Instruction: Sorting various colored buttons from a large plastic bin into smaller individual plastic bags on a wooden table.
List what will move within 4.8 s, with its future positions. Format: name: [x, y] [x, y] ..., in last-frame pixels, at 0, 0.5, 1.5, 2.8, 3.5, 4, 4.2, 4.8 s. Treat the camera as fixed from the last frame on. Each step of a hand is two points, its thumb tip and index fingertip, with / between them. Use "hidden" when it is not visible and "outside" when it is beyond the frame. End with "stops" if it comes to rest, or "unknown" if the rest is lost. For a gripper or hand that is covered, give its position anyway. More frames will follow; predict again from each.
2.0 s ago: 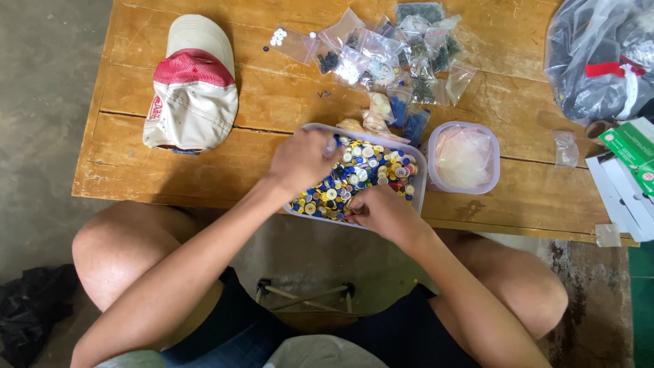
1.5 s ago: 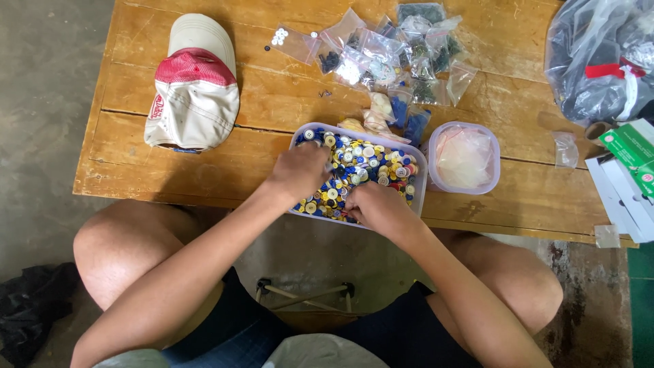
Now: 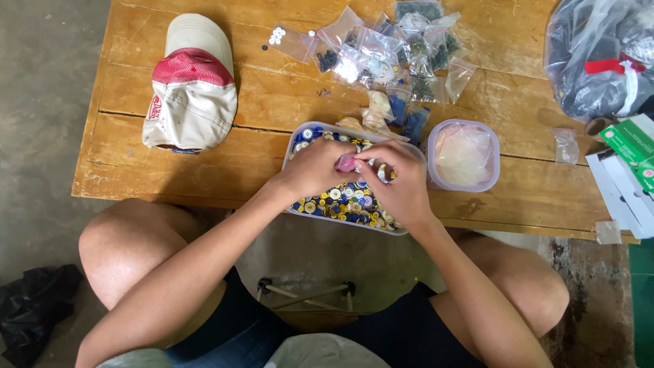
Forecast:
small clear zip bag of pink buttons: [345, 163] [343, 164] [339, 167] [338, 153] [327, 135] [319, 150] [318, 150] [336, 148]
small pink button: hidden hidden hidden [357, 168] [346, 154] [353, 152] [355, 151] [364, 147]
left hand: [360, 177]/[354, 166] [331, 187]/[321, 182] [346, 174]/[331, 177] [349, 162]/[349, 154] [344, 148]/[345, 143] [357, 131]/[356, 129] [357, 132]/[355, 127] [351, 161]/[350, 145]
right hand: [359, 161]/[356, 156] [364, 186]/[380, 175] [388, 182]/[393, 165] [359, 171]/[354, 158] [370, 147]/[355, 142] [367, 154]/[348, 150] [350, 157]/[344, 148] [374, 143]/[364, 135]

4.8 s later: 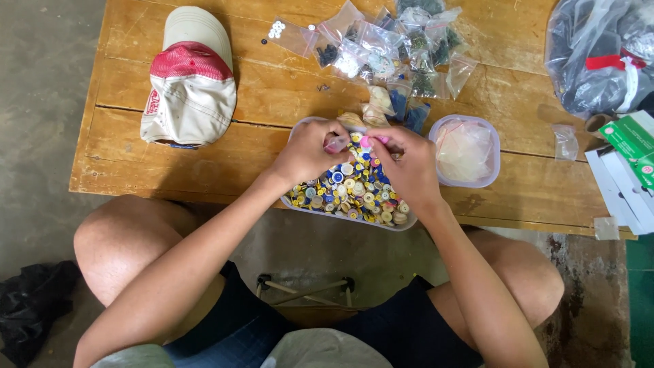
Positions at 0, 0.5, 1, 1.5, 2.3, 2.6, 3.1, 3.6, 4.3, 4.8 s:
small pink button: [365, 142] [351, 152] hidden hidden hidden hidden hidden hidden hidden hidden
bunch of bright pink buttons: hidden hidden hidden hidden hidden [388, 154] hidden hidden hidden [403, 197]
left hand: [352, 156]/[351, 140] [368, 173]/[372, 153] [366, 164]/[364, 150] [347, 150]/[351, 150] [357, 199]/[362, 188] [350, 184]/[361, 182] [355, 191]/[365, 196] [353, 182]/[361, 185] [350, 180]/[368, 182] [358, 186]/[360, 187]
right hand: [375, 138]/[365, 130] [351, 148]/[354, 144] [379, 129]/[370, 123] [377, 167]/[379, 161] [379, 153]/[378, 152] [391, 153]/[383, 145] [401, 202]/[406, 201] [403, 197]/[406, 198] [404, 195]/[403, 197] [402, 206]/[402, 207]

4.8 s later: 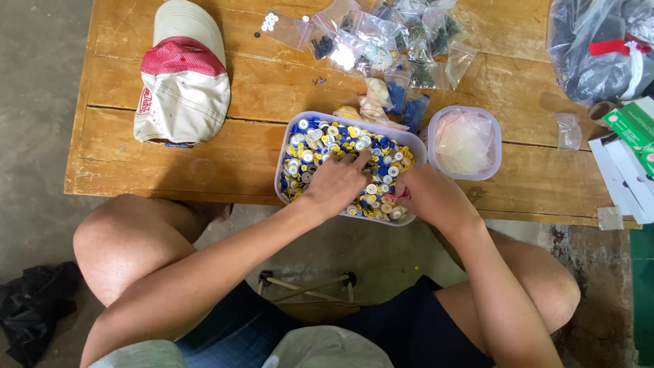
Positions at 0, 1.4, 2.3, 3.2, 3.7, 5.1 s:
small clear zip bag of pink buttons: hidden [350, 155] hidden hidden hidden [336, 145]
bunch of bright pink buttons: [403, 191] [366, 165] [389, 139] [360, 183] [359, 180] [372, 147]
left hand: [357, 181]/[360, 182] [358, 158]/[358, 161] [357, 193]/[351, 188] [330, 171]/[341, 173] [333, 165]/[340, 170] [359, 149]/[367, 142]
right hand: [402, 200]/[402, 201] [370, 170]/[364, 162] [390, 142]/[391, 131] [367, 189]/[369, 187] [360, 186]/[361, 185] [369, 156]/[370, 147]

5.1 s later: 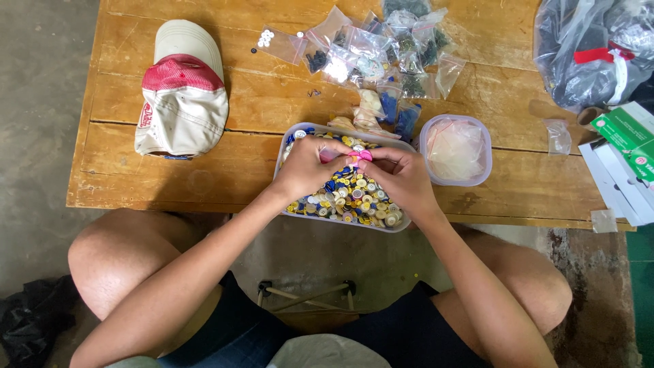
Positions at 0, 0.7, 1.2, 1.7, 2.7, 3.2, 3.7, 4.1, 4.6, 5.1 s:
small clear zip bag of pink buttons: [328, 154] [332, 157] [332, 161] hidden hidden [338, 162] [334, 161] [342, 163] [339, 164] [347, 169]
bunch of bright pink buttons: [363, 155] [365, 155] [360, 162] [382, 158] [389, 172] [389, 170] [394, 165] [388, 167] [370, 152] [368, 146]
left hand: [350, 158]/[358, 150] [348, 164]/[357, 150] [348, 162]/[356, 158] [346, 191]/[349, 197] [347, 192]/[350, 191] [354, 165]/[360, 158] [348, 168]/[355, 153] [361, 179]/[363, 148] stops
right hand: [360, 164]/[362, 155] [360, 162]/[361, 154] [359, 170]/[357, 161] [387, 152]/[383, 153] [384, 164]/[373, 158] [356, 172]/[363, 173] [367, 159]/[368, 162] [366, 162]/[366, 158] [376, 164]/[353, 144] [370, 155]/[358, 134]

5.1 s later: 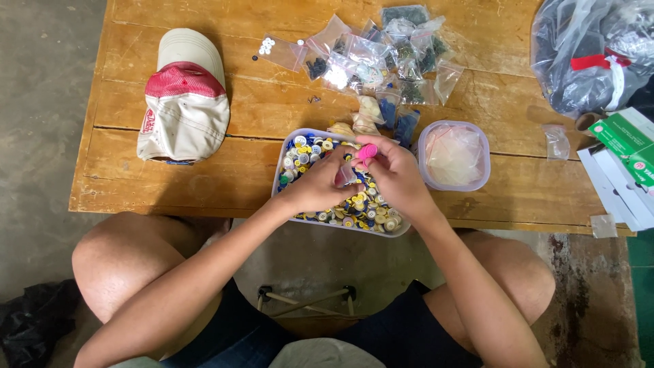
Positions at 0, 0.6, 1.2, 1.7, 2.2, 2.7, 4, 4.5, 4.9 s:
small clear zip bag of pink buttons: [346, 175] [345, 170] [341, 166] [329, 155] [298, 125] [302, 122] [321, 154] [331, 174] [330, 166]
bunch of bright pink buttons: [367, 152] [352, 161] [347, 157] hidden hidden hidden hidden hidden hidden
left hand: [360, 188]/[357, 154] [358, 184]/[350, 143] [355, 179]/[348, 146] [349, 147]/[336, 125] [294, 93]/[310, 100] [324, 117]/[315, 116] [317, 164]/[315, 151] [328, 183]/[323, 170] [332, 175]/[331, 164]
right hand: [369, 161]/[357, 140] [366, 165]/[348, 139] [358, 161]/[348, 147] [374, 148]/[369, 142] [334, 169]/[327, 153] [334, 188]/[334, 174] [360, 188]/[362, 163] [339, 221]/[363, 165] [340, 200]/[363, 166]

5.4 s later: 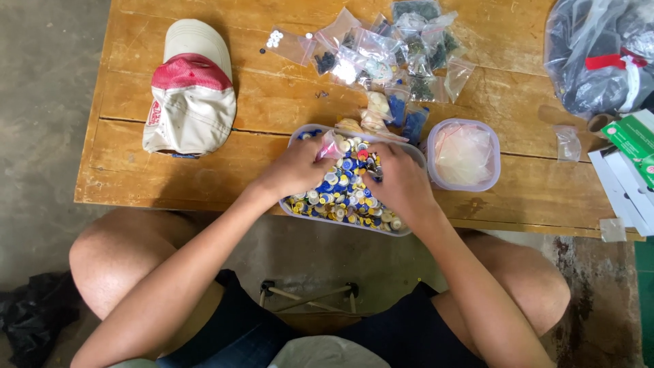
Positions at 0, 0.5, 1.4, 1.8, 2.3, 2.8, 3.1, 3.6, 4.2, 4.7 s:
small clear zip bag of pink buttons: [329, 147] [317, 124] [318, 124] [315, 120] [330, 130] [345, 150] [353, 146] [349, 109] stops
left hand: [330, 162]/[328, 154] [326, 141]/[320, 149] [331, 135]/[324, 133] [323, 131]/[326, 132] [343, 137]/[343, 126] [361, 159]/[364, 145] [362, 143]/[366, 135] [330, 102]/[346, 99] [344, 187]/[333, 166] [338, 193]/[335, 155]
right hand: [367, 176]/[371, 153] [341, 176]/[333, 169] [341, 201]/[334, 192] [362, 193]/[360, 178] [363, 168]/[359, 161] [363, 149]/[365, 141] [370, 140]/[370, 135] [368, 98]/[365, 93] [364, 117]/[364, 113] [368, 122]/[367, 117]

